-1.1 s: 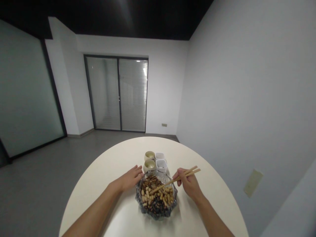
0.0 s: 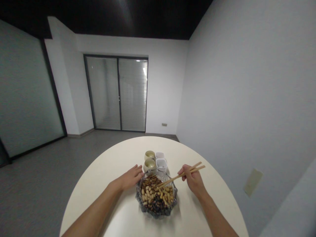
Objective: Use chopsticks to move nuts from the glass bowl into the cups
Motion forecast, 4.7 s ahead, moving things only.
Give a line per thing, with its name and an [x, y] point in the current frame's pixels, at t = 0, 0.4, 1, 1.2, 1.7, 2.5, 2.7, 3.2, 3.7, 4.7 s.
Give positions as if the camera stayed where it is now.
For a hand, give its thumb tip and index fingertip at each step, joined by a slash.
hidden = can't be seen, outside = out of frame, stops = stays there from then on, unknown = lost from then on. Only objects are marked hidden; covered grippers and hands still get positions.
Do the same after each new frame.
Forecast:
pair of wooden chopsticks: [180, 176] [181, 175] [180, 175] [180, 175] [180, 175] [180, 174] [180, 174] [182, 172] [182, 172] [188, 166]
small brown nut: hidden hidden hidden hidden hidden hidden hidden [156, 176] [156, 176] [162, 157]
right hand: [184, 164]/[178, 175] [183, 164]/[179, 174] [185, 163]/[180, 173] [186, 164]/[180, 173] [183, 164]/[179, 174] [183, 164]/[179, 173] [185, 164]/[179, 173] [188, 163]/[181, 170] [188, 163]/[181, 170] [192, 161]/[185, 164]

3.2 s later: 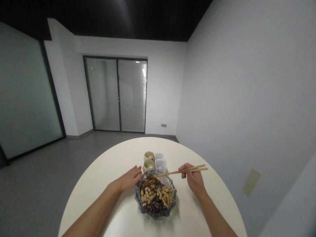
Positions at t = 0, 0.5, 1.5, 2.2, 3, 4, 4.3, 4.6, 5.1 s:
pair of wooden chopsticks: [180, 172] [180, 172] [186, 166] [184, 165] [183, 165] [176, 178] stops
small brown nut: [155, 176] [154, 176] [161, 158] [161, 158] hidden hidden hidden hidden hidden
right hand: [185, 163]/[179, 171] [186, 163]/[179, 170] [190, 161]/[183, 164] [186, 161]/[180, 163] [184, 161]/[178, 164] [179, 168]/[174, 177] [177, 168]/[173, 177] [179, 166]/[174, 175] [178, 168]/[174, 177]

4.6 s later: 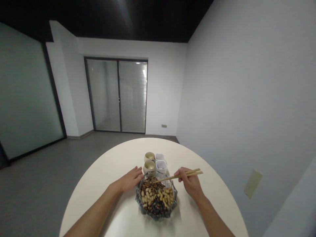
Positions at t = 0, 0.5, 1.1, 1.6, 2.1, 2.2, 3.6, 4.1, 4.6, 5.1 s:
right hand: [179, 167]/[174, 176] [178, 169]/[174, 178] [180, 168]/[175, 177] [180, 168]/[174, 175] [175, 170]/[172, 177] [177, 169]/[173, 176] [175, 170]/[172, 176] [173, 173]/[171, 179] [177, 169]/[173, 177] [178, 168]/[173, 175]

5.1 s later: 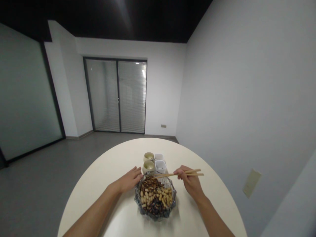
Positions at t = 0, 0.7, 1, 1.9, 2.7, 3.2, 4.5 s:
pair of wooden chopsticks: [177, 174] [175, 176] [177, 175] [176, 174] [183, 170] stops
small dark nut: hidden hidden hidden [153, 176] [158, 164] [159, 166] [160, 168]
right hand: [178, 168]/[173, 175] [174, 170]/[174, 179] [177, 169]/[174, 176] [176, 169]/[172, 175] [184, 165]/[178, 169] stops

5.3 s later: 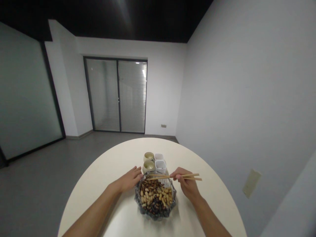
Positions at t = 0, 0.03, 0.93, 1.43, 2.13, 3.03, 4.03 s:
pair of wooden chopsticks: [174, 177] [174, 177] [172, 177] [173, 177] [174, 176] [175, 175] [180, 171]
small dark nut: hidden hidden hidden hidden hidden [151, 178] [155, 170]
right hand: [176, 174]/[171, 178] [175, 174]/[170, 178] [172, 173]/[168, 179] [174, 172]/[169, 178] [175, 170]/[171, 176] [175, 168]/[172, 174] [181, 165]/[176, 170]

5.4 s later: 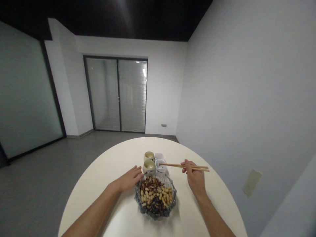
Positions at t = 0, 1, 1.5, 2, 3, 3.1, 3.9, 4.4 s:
pair of wooden chopsticks: [184, 167] [184, 166] [184, 166] [185, 166] [183, 174] stops
right hand: [186, 160]/[180, 165] [186, 160]/[181, 165] [187, 159]/[182, 165] [187, 159]/[182, 164] [186, 164]/[181, 174] [184, 164]/[180, 174] [184, 164]/[179, 173] [185, 165]/[180, 176]

